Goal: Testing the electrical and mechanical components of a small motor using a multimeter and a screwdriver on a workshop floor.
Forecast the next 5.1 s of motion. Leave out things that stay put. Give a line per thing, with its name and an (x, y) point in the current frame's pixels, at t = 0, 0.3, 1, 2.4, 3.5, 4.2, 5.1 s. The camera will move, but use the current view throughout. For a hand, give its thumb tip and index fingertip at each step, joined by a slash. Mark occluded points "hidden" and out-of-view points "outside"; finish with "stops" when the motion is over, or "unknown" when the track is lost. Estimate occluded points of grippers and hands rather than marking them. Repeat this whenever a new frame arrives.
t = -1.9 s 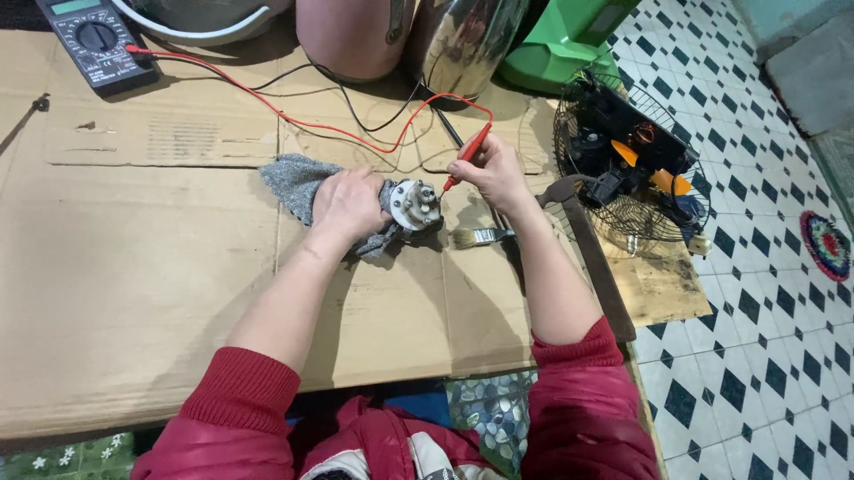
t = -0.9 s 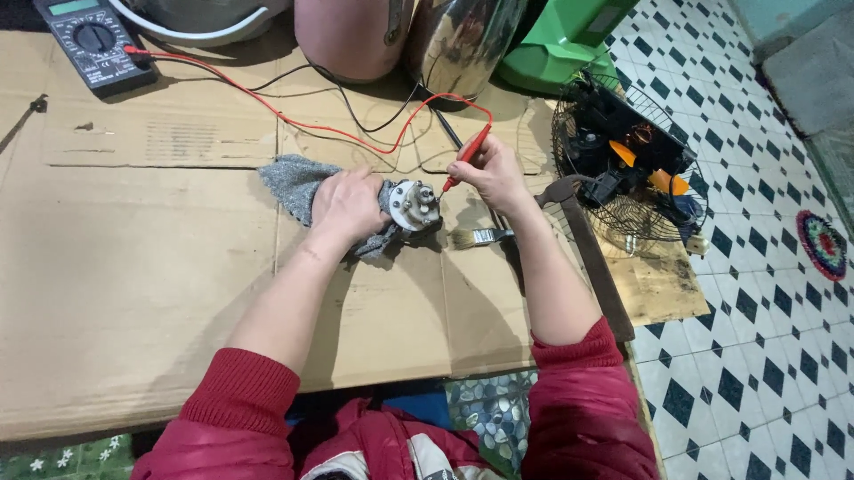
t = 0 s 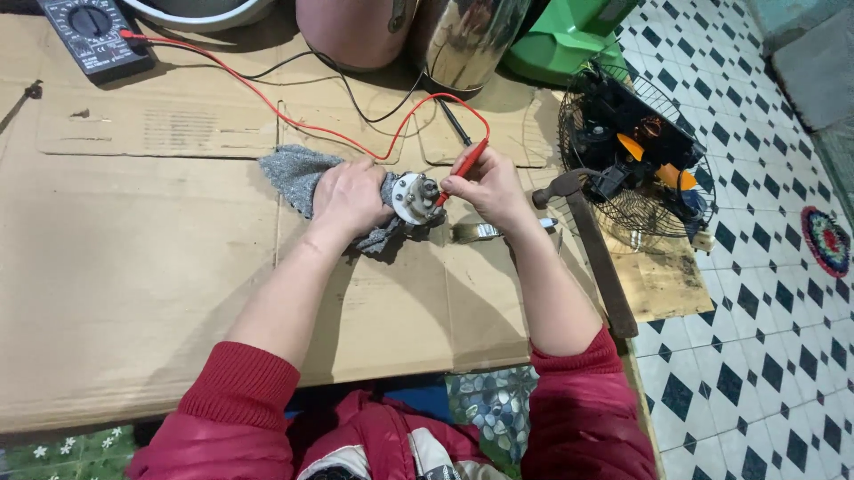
red multimeter probe: (463, 169) (462, 170) (460, 168) (461, 168) (461, 167) (424, 184) (415, 193)
right hand: (440, 184)/(454, 169) (439, 184)/(451, 170) (436, 184)/(449, 169) (441, 183)/(451, 168) (438, 184)/(449, 168) (411, 202)/(423, 191) (411, 206)/(415, 197)

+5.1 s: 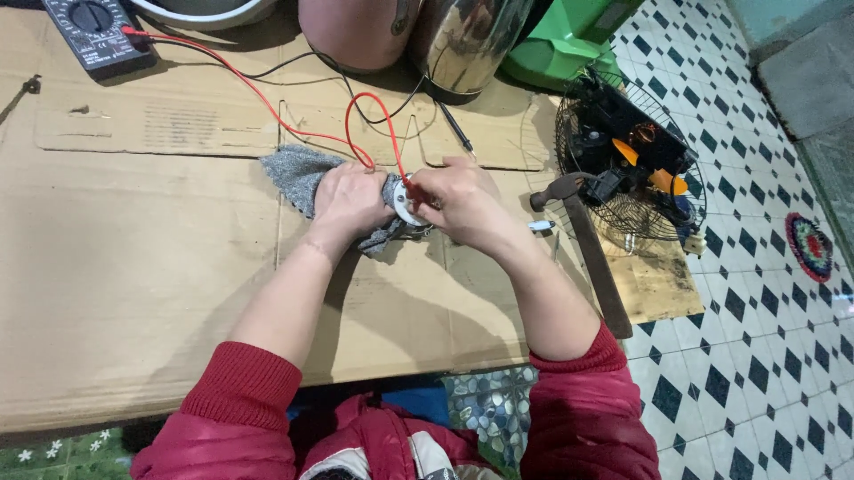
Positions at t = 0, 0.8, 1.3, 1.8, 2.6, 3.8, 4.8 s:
red multimeter probe: (418, 195) (414, 195) (415, 193) (488, 40) (475, 122) stops
black-handled screwdriver: hidden hidden hidden (516, 246) (516, 246) (567, 309) (539, 263)
small motor with white end cap: (406, 203) (402, 202) (403, 203) (416, 202) (411, 201) (403, 235) (415, 203)
grey cloth: (304, 179) (304, 180) (303, 180) (305, 180) (302, 180) (286, 222) (301, 195)
left hand: (392, 210)/(379, 192) (392, 210)/(378, 192) (392, 211)/(380, 192) (396, 207)/(381, 189) (388, 209)/(379, 187) (378, 251)/(363, 226) (396, 209)/(377, 185)
right hand: (414, 208)/(418, 199) (412, 209)/(415, 199) (412, 211)/(416, 198) (472, 49)/(478, 40) (520, 196)/(520, 178) (588, 301)/(624, 296) (556, 242)/(543, 256)

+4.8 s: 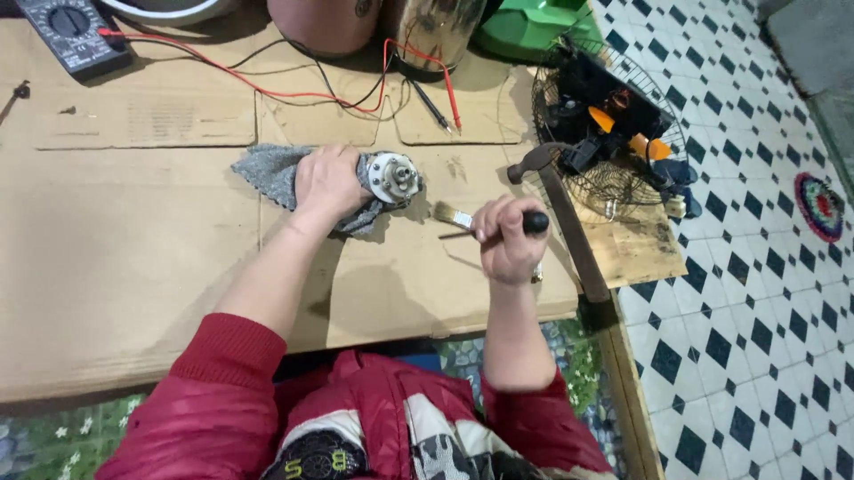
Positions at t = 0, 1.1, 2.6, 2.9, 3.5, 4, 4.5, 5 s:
black-handled screwdriver: (502, 227) (465, 178) (428, 127) (434, 157) (433, 135) (432, 142) (434, 152) (440, 156)
left hand: (374, 186)/(355, 164) (360, 193)/(354, 172) stops
right hand: (514, 206)/(505, 220) (468, 187)/(463, 185) (398, 114)/(410, 109) (412, 189)/(426, 180) (437, 101)/(438, 105) (438, 111)/(441, 111) (449, 125)/(452, 126) (457, 132)/(461, 132)

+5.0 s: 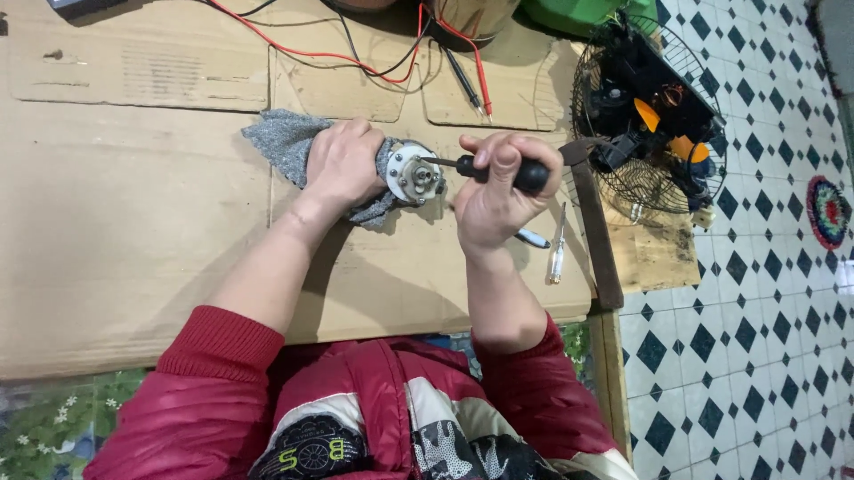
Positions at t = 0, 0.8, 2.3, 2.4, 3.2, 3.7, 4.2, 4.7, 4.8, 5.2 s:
black-handled screwdriver: (487, 169) (450, 123) (447, 125) (439, 114) (490, 180) (486, 213) (488, 221) (494, 214) (491, 210) (488, 180)
right hand: (512, 147)/(515, 145) (422, 110)/(434, 109) (417, 100)/(432, 103) (401, 91)/(421, 98) (499, 142)/(506, 142) (501, 198)/(502, 201) (523, 243)/(499, 225) (530, 220)/(504, 222) (506, 212)/(498, 220) (491, 149)/(498, 151)

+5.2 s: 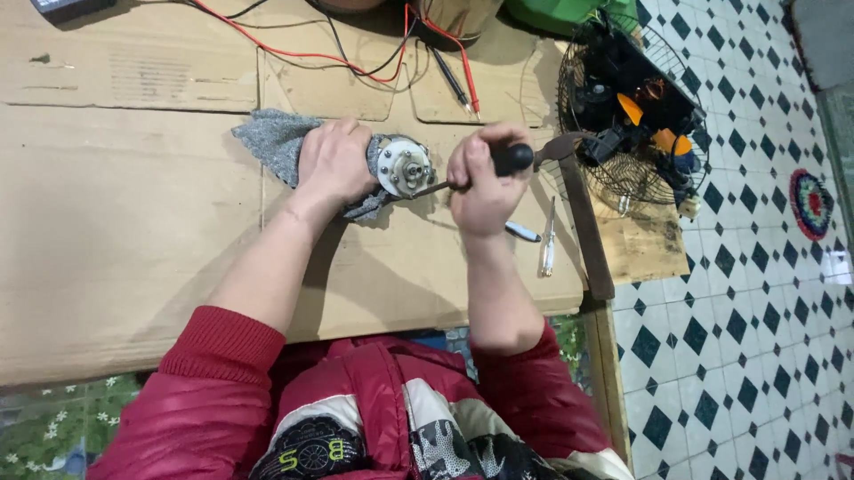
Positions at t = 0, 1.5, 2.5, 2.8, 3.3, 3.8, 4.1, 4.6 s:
black-handled screwdriver: (478, 171) (493, 187) (500, 173) (505, 173) (506, 175) (508, 178) (508, 181) (499, 182)
grey cloth: (284, 145) (285, 154) (303, 156) (330, 171) (311, 159) (312, 163) (309, 160) (305, 158)
left hand: (374, 173)/(364, 149) (378, 177)/(364, 146) (379, 198)/(370, 195) (371, 266)/(359, 252) (370, 190)/(370, 178) (361, 191)/(361, 181) (363, 172)/(365, 162) (363, 173)/(370, 146)
right hand: (479, 140)/(487, 141) (517, 171)/(496, 169) (530, 152)/(502, 154) (535, 151)/(507, 152) (530, 149)/(505, 153) (532, 149)/(508, 155) (533, 152)/(507, 159) (513, 154)/(493, 163)

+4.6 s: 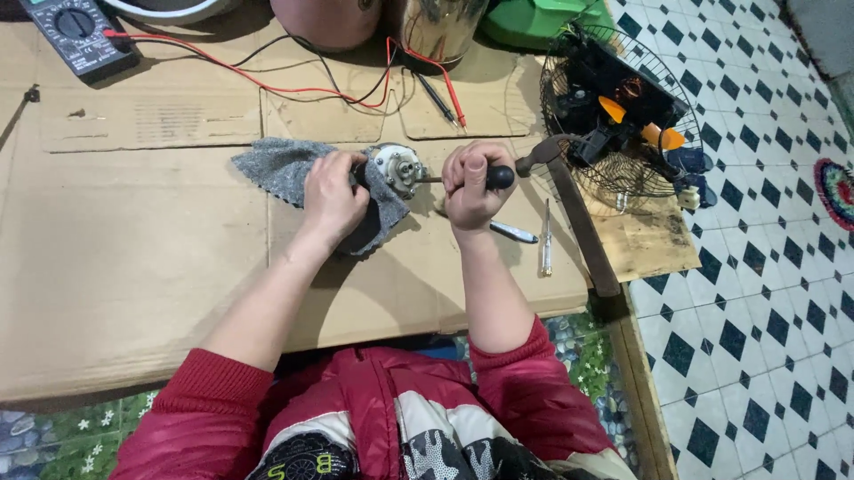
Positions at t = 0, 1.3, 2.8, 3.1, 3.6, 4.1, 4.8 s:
black-handled screwdriver: (472, 177) (468, 170) (482, 188) (414, 201) (387, 242) (537, 203) (466, 161)
small motor with white end cap: (396, 172) (394, 166) (403, 165) (406, 160) (410, 164) stops
grey cloth: (304, 179) (311, 176) (325, 167) (327, 169) (321, 154) (329, 163) (345, 149)
left hand: (358, 188)/(363, 163) (352, 185)/(351, 185) (366, 197)/(370, 158) (368, 194)/(372, 156) (372, 188)/(377, 157) (381, 187)/(380, 155) (386, 191)/(384, 160)
right hand: (481, 150)/(466, 162) (476, 137)/(462, 155) (494, 168)/(480, 186) (387, 202)/(404, 195) (393, 244)/(386, 229) (558, 184)/(552, 178) (486, 128)/(472, 143)

